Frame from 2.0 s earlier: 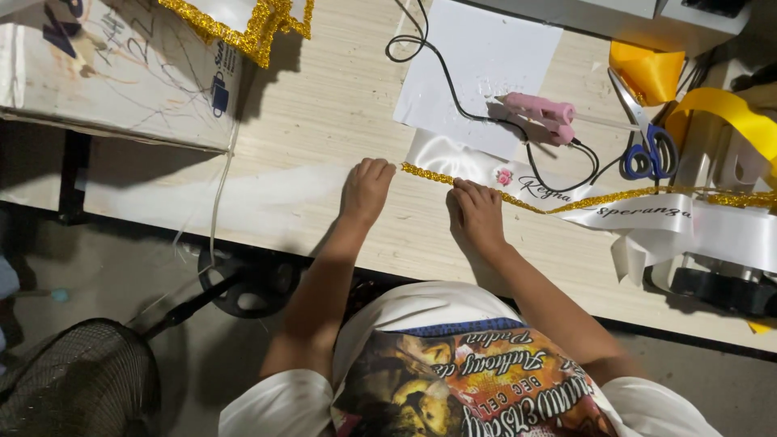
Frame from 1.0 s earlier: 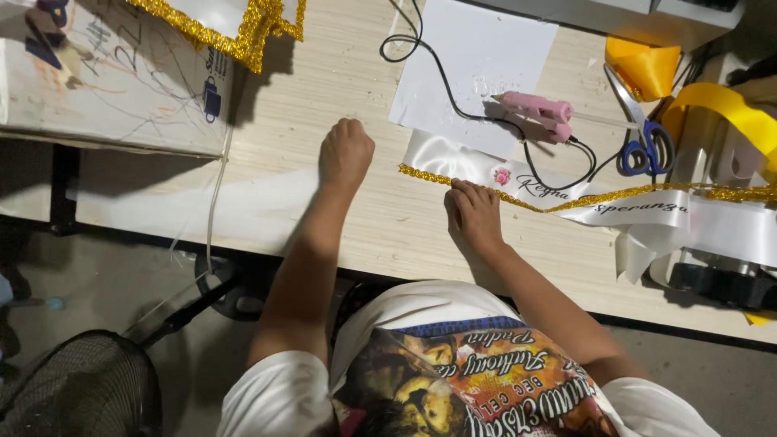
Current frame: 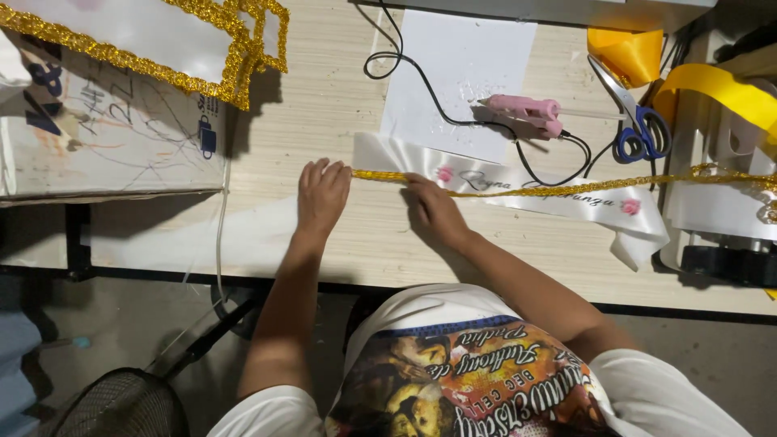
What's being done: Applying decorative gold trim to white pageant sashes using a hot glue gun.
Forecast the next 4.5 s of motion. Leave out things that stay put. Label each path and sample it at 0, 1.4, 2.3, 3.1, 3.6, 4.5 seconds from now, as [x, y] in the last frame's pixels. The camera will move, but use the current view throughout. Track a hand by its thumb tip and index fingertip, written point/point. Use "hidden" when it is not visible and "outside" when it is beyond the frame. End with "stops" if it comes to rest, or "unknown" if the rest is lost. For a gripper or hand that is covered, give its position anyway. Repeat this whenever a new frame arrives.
white satin sash printed Reyna Esperanza: [516, 192] [498, 186] [500, 190] [500, 190] [500, 190] [487, 180]
long gold glitter trim: [522, 192] [517, 177] [550, 265] [489, 260] [467, 246] [465, 224]
left hand: [349, 177]/[348, 168] [362, 175]/[358, 162] [549, 238]/[542, 253] [394, 268]/[399, 272] [377, 191]/[379, 187] [405, 182]/[387, 179]
right hand: [408, 198]/[408, 188] [608, 200]/[610, 183] [501, 282]/[495, 265] outside [496, 206]/[511, 210] [421, 213]/[420, 205]

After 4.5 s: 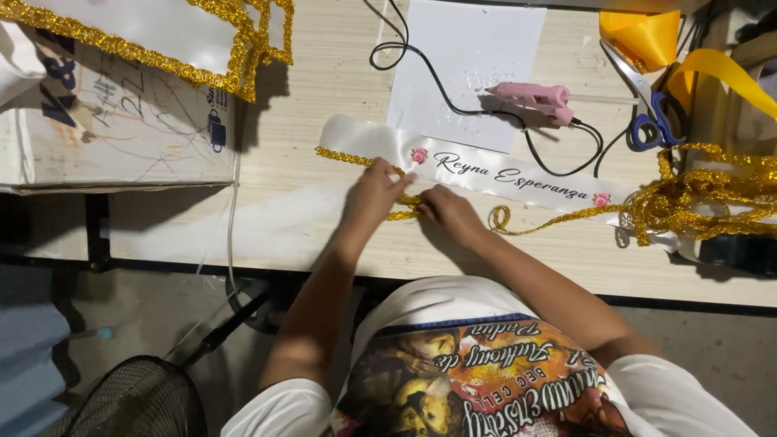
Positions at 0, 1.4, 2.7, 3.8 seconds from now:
white satin sash printed Reyna Esperanza: [492, 175] [493, 166] [485, 162] [469, 163]
long gold glitter trim: [467, 218] [471, 202] [472, 191] [455, 188]
pink hot glue gun: [537, 97] [537, 97] [515, 61] [548, 91]
left hand: [407, 178]/[389, 175] [375, 173]/[381, 165] [388, 177]/[381, 165] [377, 158]/[374, 155]
right hand: [423, 208]/[423, 200] [530, 201]/[525, 183] [521, 87]/[522, 84] [541, 124]/[533, 88]

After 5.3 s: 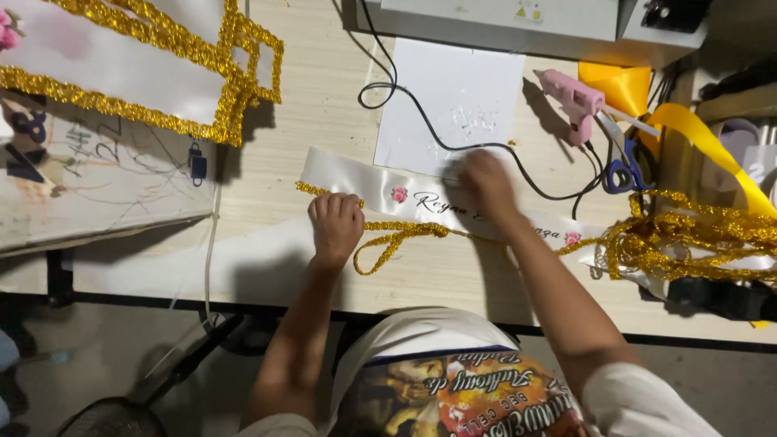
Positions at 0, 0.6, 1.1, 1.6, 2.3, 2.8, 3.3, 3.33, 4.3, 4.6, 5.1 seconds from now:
pink hot glue gun: [575, 97] [575, 97] [575, 97] [575, 97] [575, 97] [575, 97] [575, 97] [575, 97] [575, 97] [570, 101] [661, 39]
white paper sheet: [449, 112] [447, 108] [452, 106] [455, 100] [449, 98] [439, 99] [451, 103] stops
right hand: [469, 168]/[468, 165] [386, 160]/[385, 156] [387, 164]/[382, 159] [402, 156]/[394, 153] [391, 132]/[384, 116] [433, 101]/[435, 72] [529, 156]/[526, 145] [537, 165]/[535, 153] [601, 162]/[612, 144] [567, 120]/[572, 116] [616, 76]/[616, 72]

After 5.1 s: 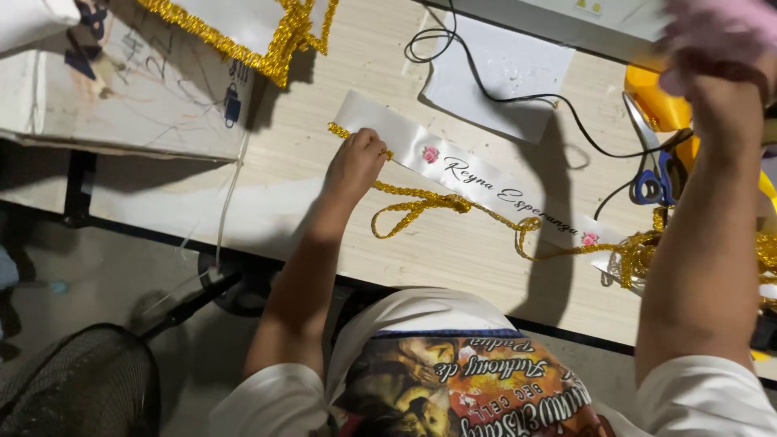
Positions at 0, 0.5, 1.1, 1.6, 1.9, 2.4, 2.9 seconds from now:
pink hot glue gun: [722, 30] [438, 137] [424, 134] [423, 132] [427, 133] [441, 137] [459, 144]
right hand: [671, 63]/[671, 60] [442, 153]/[437, 142] [430, 150]/[433, 139] [426, 150]/[431, 135] [430, 150]/[434, 138] [445, 154]/[447, 142] [464, 161]/[469, 152]

